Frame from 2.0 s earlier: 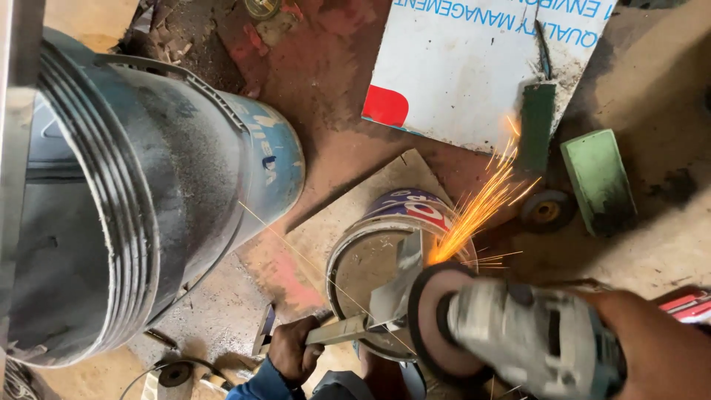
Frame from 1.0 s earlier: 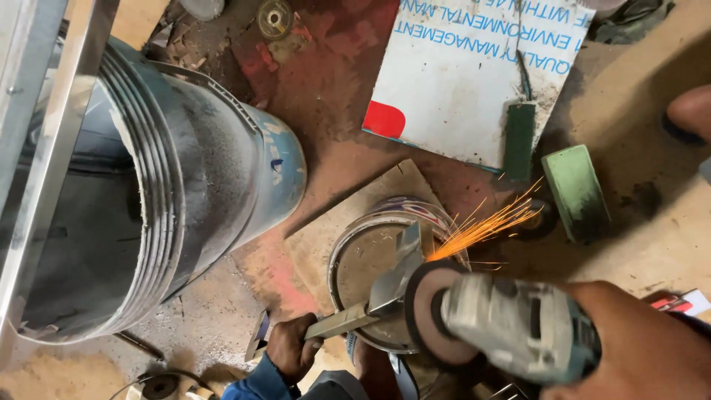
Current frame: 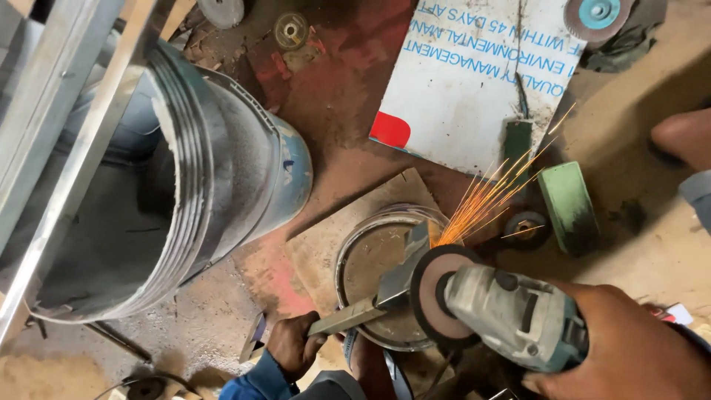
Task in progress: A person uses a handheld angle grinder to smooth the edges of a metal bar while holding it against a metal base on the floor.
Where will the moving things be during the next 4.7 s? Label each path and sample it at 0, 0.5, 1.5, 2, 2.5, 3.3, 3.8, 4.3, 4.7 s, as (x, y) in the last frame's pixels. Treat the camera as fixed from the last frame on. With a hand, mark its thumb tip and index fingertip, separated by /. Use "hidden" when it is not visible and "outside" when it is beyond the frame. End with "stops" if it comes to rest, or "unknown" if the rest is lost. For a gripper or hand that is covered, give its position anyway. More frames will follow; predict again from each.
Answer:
angle grinder: (513, 318) (496, 356) (505, 352) (510, 341) (513, 329) (452, 369) (521, 333) (461, 361) (465, 358)
right hand: (529, 376)/(505, 302) outside/(501, 313) outside/(500, 358) outside/(492, 336) (506, 397)/(495, 334) outside/(478, 356) (488, 389)/(522, 366) outside/(492, 352) outside/(499, 357)

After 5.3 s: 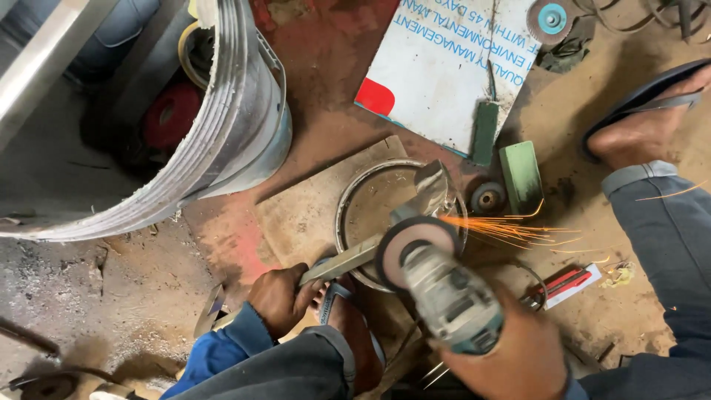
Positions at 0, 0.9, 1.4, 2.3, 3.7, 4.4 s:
angle grinder: (449, 298) (627, 273) (552, 269) (501, 272) (526, 248) (557, 230)
metal bar with angled ends: (318, 272) (318, 280) (316, 283) stops
left hand: (321, 279)/(310, 289) (322, 286)/(305, 279) (326, 291)/(304, 285) (327, 298)/(304, 290) (329, 299)/(312, 276) (327, 298)/(315, 271)
right hand: (438, 344)/(471, 284) (594, 307)/(617, 265) (524, 314)/(563, 265) (483, 314)/(517, 273) (504, 296)/(550, 248) (530, 284)/(569, 269)

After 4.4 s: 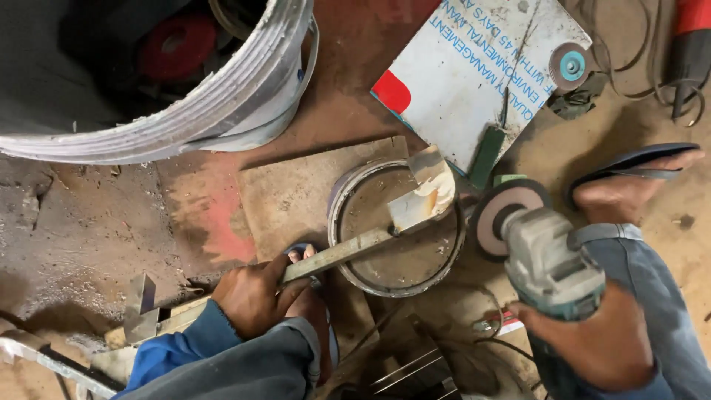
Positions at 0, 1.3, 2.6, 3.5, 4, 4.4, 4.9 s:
angle grinder: (549, 264) (534, 247) (492, 243) (522, 264) (523, 257) (503, 302) (502, 296)
metal bar with angled ends: (298, 270) (282, 253) (277, 248) (282, 245) (269, 237) (271, 247) (268, 256)
left hand: (304, 284)/(294, 252) (289, 267)/(263, 261) (277, 257)/(252, 254) (277, 256)/(247, 248) (274, 251)/(243, 240) (282, 257)/(249, 250) (284, 268)/(249, 257)
right hand: (512, 311)/(549, 304) (534, 298)/(527, 273) (505, 286)/(479, 249) (526, 282)/(496, 262) (529, 296)/(533, 271) (528, 321)/(513, 285) (513, 335)/(507, 278)

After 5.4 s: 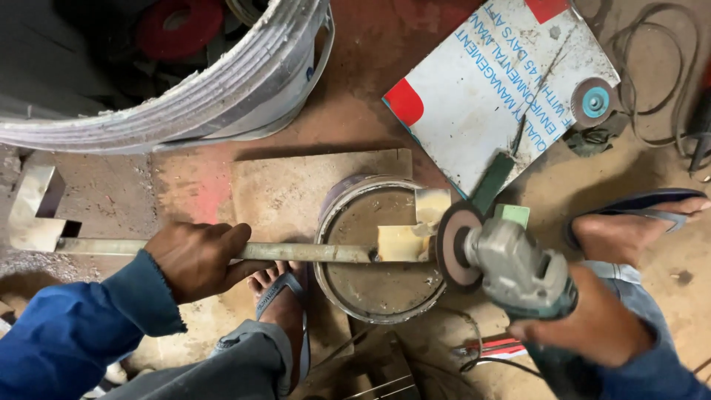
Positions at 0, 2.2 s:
metal bar with angled ends: (249, 251) (286, 270)
left hand: (265, 266)/(228, 254) (278, 286)/(253, 309)

